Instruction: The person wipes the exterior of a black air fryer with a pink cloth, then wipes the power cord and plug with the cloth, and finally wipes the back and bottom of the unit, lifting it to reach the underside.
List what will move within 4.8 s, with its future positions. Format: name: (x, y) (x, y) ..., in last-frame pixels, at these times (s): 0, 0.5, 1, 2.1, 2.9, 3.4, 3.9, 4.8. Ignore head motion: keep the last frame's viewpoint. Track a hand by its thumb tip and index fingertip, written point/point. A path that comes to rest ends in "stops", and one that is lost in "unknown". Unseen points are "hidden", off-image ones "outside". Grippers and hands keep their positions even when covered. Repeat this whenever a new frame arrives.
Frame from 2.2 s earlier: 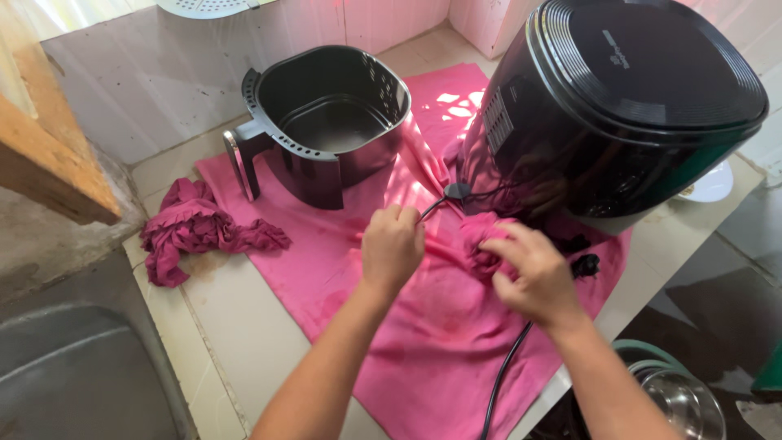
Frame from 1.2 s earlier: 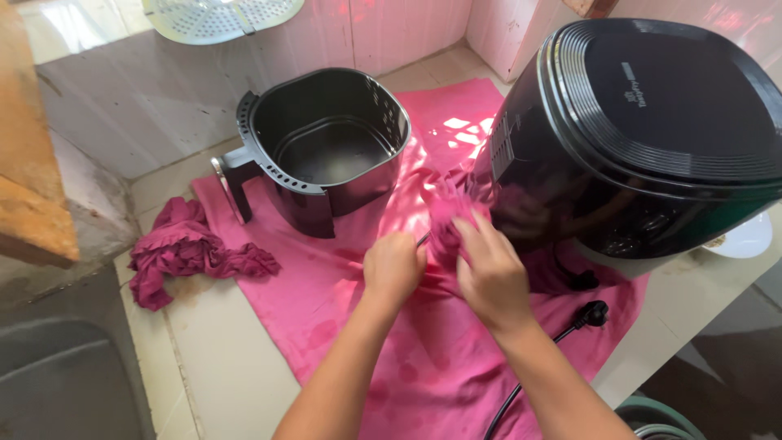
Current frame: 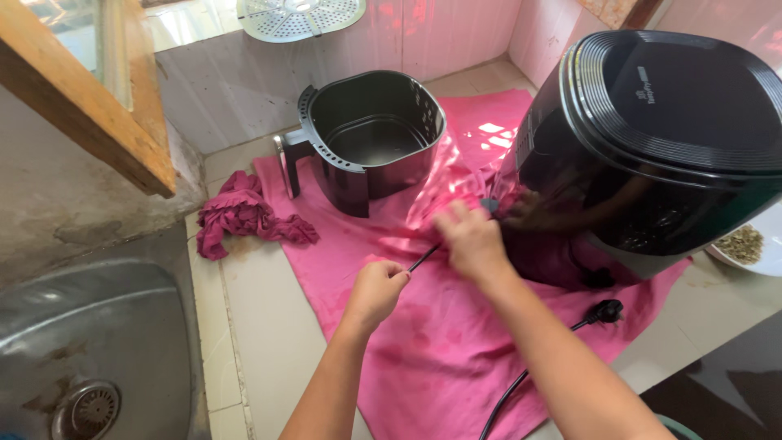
bunched pink wiping cloth: (447, 215) (439, 219) (456, 219) (543, 253) (536, 249) (464, 229) (445, 230) (438, 235)
black power cord with plug: (423, 259) (421, 250) (344, 358) (380, 372) (317, 353) (383, 357) (389, 356) (374, 364)
left hand: (406, 275)/(406, 277) (410, 261)/(411, 267) (489, 310)/(471, 314) (378, 249)/(373, 239) (414, 249)/(404, 251) (387, 285)/(377, 282) (393, 291)/(400, 292) (364, 276)/(362, 274)
right hand: (447, 240)/(428, 220) (452, 239)/(434, 213) (476, 239)/(466, 204) (556, 274)/(564, 230) (550, 268)/(555, 225) (484, 245)/(473, 212) (446, 247)/(429, 223) (452, 251)/(434, 218)

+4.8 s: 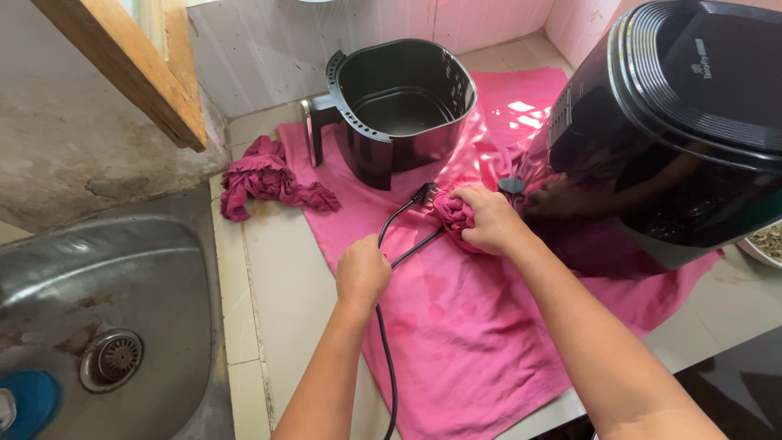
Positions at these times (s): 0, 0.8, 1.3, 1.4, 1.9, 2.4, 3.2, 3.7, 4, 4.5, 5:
bunched pink wiping cloth: (455, 213) (443, 225) (436, 216) (444, 209) (455, 201) (444, 214) (442, 213) (440, 220) (438, 226) (451, 218) (414, 236)
black power cord with plug: (384, 336) (379, 355) (372, 352) (371, 349) (371, 349) (385, 358) (380, 372) (371, 356) (342, 339) (314, 372) (251, 325)
left hand: (379, 249)/(377, 247) (391, 277)/(386, 278) (403, 267)/(395, 271) (402, 266)/(395, 270) (406, 264)/(395, 267) (406, 262)/(395, 266) (404, 268)/(393, 269) (373, 277)/(376, 288) (351, 271)/(345, 267) (307, 301)/(327, 289) (374, 308)/(368, 304)
right hand: (468, 230)/(452, 196) (454, 244)/(429, 219) (460, 237)/(434, 212) (460, 231)/(436, 207) (461, 223)/(443, 195) (454, 235)/(432, 212) (457, 240)/(436, 220) (453, 244)/(433, 220) (453, 250)/(431, 227) (431, 252)/(422, 245) (433, 274)/(402, 246)

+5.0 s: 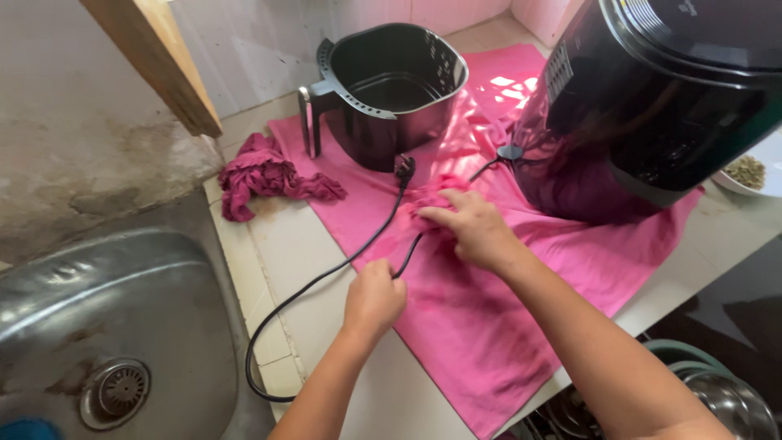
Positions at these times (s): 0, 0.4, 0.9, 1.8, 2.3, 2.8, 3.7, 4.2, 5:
bunched pink wiping cloth: (430, 200) (453, 207) (444, 242) (455, 187) (463, 175) (492, 161) (465, 181) (491, 169) (482, 170)
black power cord with plug: (271, 315) (274, 310) (277, 314) (284, 297) (288, 293) (284, 290) (283, 296) stops
left hand: (397, 278)/(390, 276) (419, 263)/(418, 267) (430, 254)/(432, 261) (436, 242)/(435, 248) (434, 233)/(435, 242) (441, 234)/(437, 243) stops
right hand: (452, 235)/(421, 211) (473, 220)/(457, 187) (462, 276)/(429, 224) (457, 224)/(443, 217) (460, 208)/(448, 201) (476, 198)/(458, 188) (472, 211)/(456, 203) (471, 206)/(456, 197) (464, 212)/(449, 201)

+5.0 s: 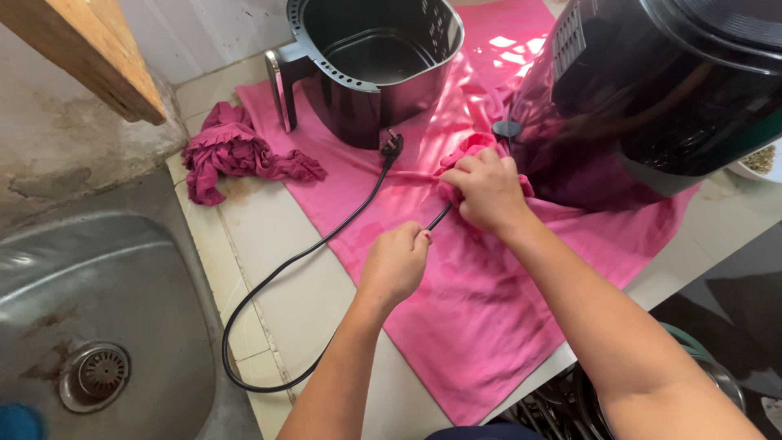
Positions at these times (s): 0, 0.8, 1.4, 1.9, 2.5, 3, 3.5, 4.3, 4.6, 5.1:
bunched pink wiping cloth: (472, 156) (448, 170) (472, 159) (433, 184) (414, 235) (431, 224) (404, 224) (392, 236) (407, 228) (414, 235)
black power cord with plug: (249, 297) (245, 300) (242, 301) (240, 315) (246, 310) (246, 313) (250, 318) (237, 322) (232, 323) (227, 320)
left hand: (423, 231)/(421, 241) (418, 227)/(417, 232) (420, 237)/(416, 240) (398, 271)/(392, 267) (371, 281)/(366, 282) (376, 279)/(372, 292) (374, 279)/(368, 297) (362, 299)/(366, 300) (363, 297)/(369, 306) (366, 303)/(372, 312)
right hand: (452, 201)/(435, 190) (445, 207)/(429, 197) (462, 199)/(445, 188) (421, 227)/(406, 216) (425, 245)/(392, 205) (426, 239)/(400, 232) (397, 270)/(382, 264) (392, 275)/(370, 272) (403, 272)/(381, 263) (419, 272)/(392, 261)

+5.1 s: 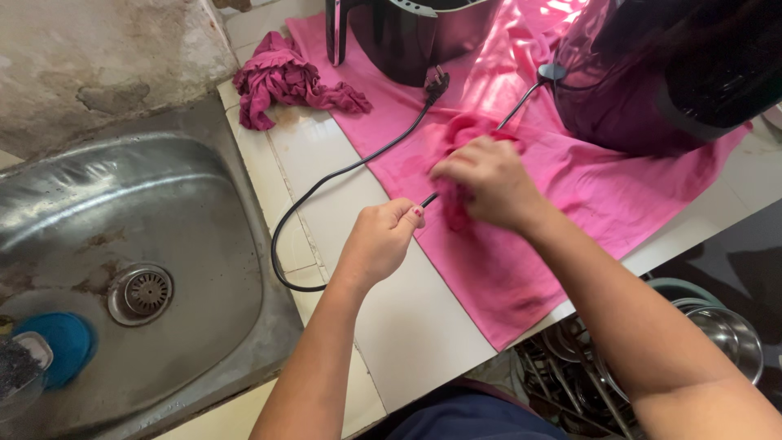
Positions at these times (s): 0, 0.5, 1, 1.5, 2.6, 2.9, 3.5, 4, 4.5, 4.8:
bunched pink wiping cloth: (464, 152) (476, 163) (471, 144) (455, 154) (398, 208) (433, 187) (406, 202) (443, 192) (415, 198) (438, 195)
black power cord with plug: (287, 214) (288, 213) (290, 213) (287, 212) (284, 230) (281, 234) (282, 233) (288, 233) stops
left hand: (418, 208)/(420, 222) (422, 209)/(421, 224) (424, 212)/(425, 226) (421, 212)/(422, 224) (375, 257)/(376, 252) (377, 261)/(378, 256) (373, 260)/(374, 252) (385, 263)/(387, 258) (381, 264)/(383, 258) (375, 271)/(379, 260)
right hand: (464, 191)/(441, 176) (473, 188)/(446, 165) (473, 184)/(449, 169) (461, 201)/(437, 182) (408, 239)/(382, 207) (421, 221)/(399, 204) (402, 235)/(380, 213) (421, 240)/(397, 206) (413, 247)/(385, 219) (421, 228)/(401, 208)

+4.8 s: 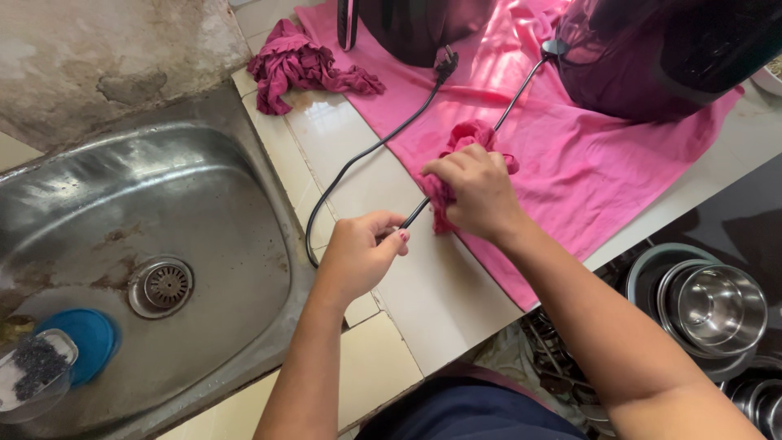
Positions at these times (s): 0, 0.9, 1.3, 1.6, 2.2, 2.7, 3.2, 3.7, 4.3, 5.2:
bunched pink wiping cloth: (459, 159) (481, 141) (499, 137) (514, 145) (547, 149) (549, 191) (538, 153) (501, 179) (577, 135) (589, 130)
black power cord with plug: (321, 202) (364, 182) (378, 176) (392, 170) (490, 163) (425, 153) (429, 153) (417, 149) (505, 152) (549, 130)
left hand: (404, 232)/(406, 223) (427, 205)/(432, 195) (445, 197)/(445, 191) (465, 189)/(468, 182) (481, 177)/(476, 170) (489, 174)/(496, 163) (489, 179)/(505, 161) (479, 182)/(483, 167) (485, 164)/(498, 152) (561, 137)/(563, 126)
right hand: (443, 193)/(425, 173) (458, 177)/(452, 167) (478, 179)/(469, 170) (500, 174)/(494, 147) (533, 153)/(549, 109) (555, 199)/(559, 144) (530, 163)/(543, 132) (520, 178)/(504, 148) (540, 135)/(568, 65) (567, 114)/(611, 81)

